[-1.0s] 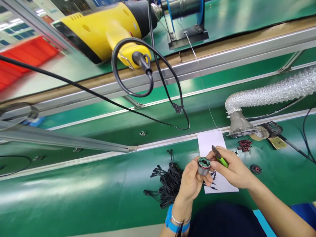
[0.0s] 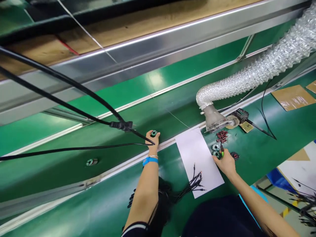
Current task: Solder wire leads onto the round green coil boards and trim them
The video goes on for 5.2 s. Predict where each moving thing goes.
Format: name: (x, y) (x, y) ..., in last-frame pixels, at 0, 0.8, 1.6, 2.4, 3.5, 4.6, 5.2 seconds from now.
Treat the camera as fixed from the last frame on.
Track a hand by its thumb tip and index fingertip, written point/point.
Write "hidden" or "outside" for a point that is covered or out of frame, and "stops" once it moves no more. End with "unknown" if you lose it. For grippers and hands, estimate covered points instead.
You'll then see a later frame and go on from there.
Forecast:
green-handled cutters: (222, 149) (206, 163) (198, 174) (197, 188) (189, 170) (181, 138) (194, 157)
round green coil board: (154, 134) (55, 184) stops
round green coil board: (217, 155) (184, 177) (173, 184) (180, 186) (177, 168) (169, 149) (178, 166)
left hand: (158, 133)/(153, 130) (188, 189)/(180, 172) (179, 198)/(172, 180) (167, 199)/(179, 181) (171, 175)/(175, 163) (162, 150)/(170, 144) (171, 166)/(181, 158)
right hand: (214, 156)/(221, 153) (198, 172)/(200, 164) (201, 187)/(193, 174) (200, 194)/(197, 182) (192, 175)/(195, 171) (174, 149)/(176, 142) (181, 173)/(186, 159)

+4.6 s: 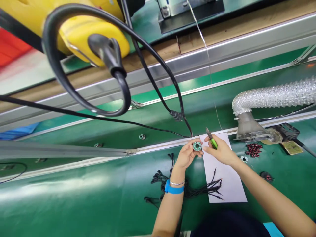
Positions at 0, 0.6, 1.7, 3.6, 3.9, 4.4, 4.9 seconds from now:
green-handled cutters: (212, 139) (229, 161) (229, 164) hidden (216, 189) stops
round green coil board: (197, 146) (207, 166) (197, 145) (151, 139) stops
round green coil board: (244, 159) (244, 159) (244, 159) (192, 174) (196, 184) (196, 182) (197, 180)
left hand: (194, 145)/(200, 142) (204, 162)/(212, 158) (202, 150)/(198, 142) (197, 197)/(188, 171) (199, 198)/(193, 180) (201, 192)/(193, 180) (199, 187)/(193, 180)
right hand: (204, 147)/(206, 141) (213, 172)/(219, 160) (226, 168)/(226, 164) unknown

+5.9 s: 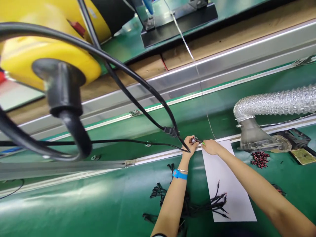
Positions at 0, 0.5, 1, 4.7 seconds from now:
green-handled cutters: (202, 143) (213, 148) (230, 197) hidden
round green coil board: (193, 140) (197, 157) (210, 213) (192, 167)
left hand: (198, 143)/(194, 137) (202, 163)/(195, 152) (218, 207)/(206, 186) (245, 131)/(216, 124)
right hand: (201, 146)/(205, 146) (206, 155)/(207, 152) (220, 203)/(212, 194) unknown

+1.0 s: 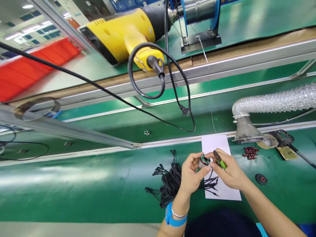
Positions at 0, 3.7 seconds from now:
round green coil board: (204, 161) (196, 133)
left hand: (210, 168)/(203, 155) (234, 115)/(215, 111)

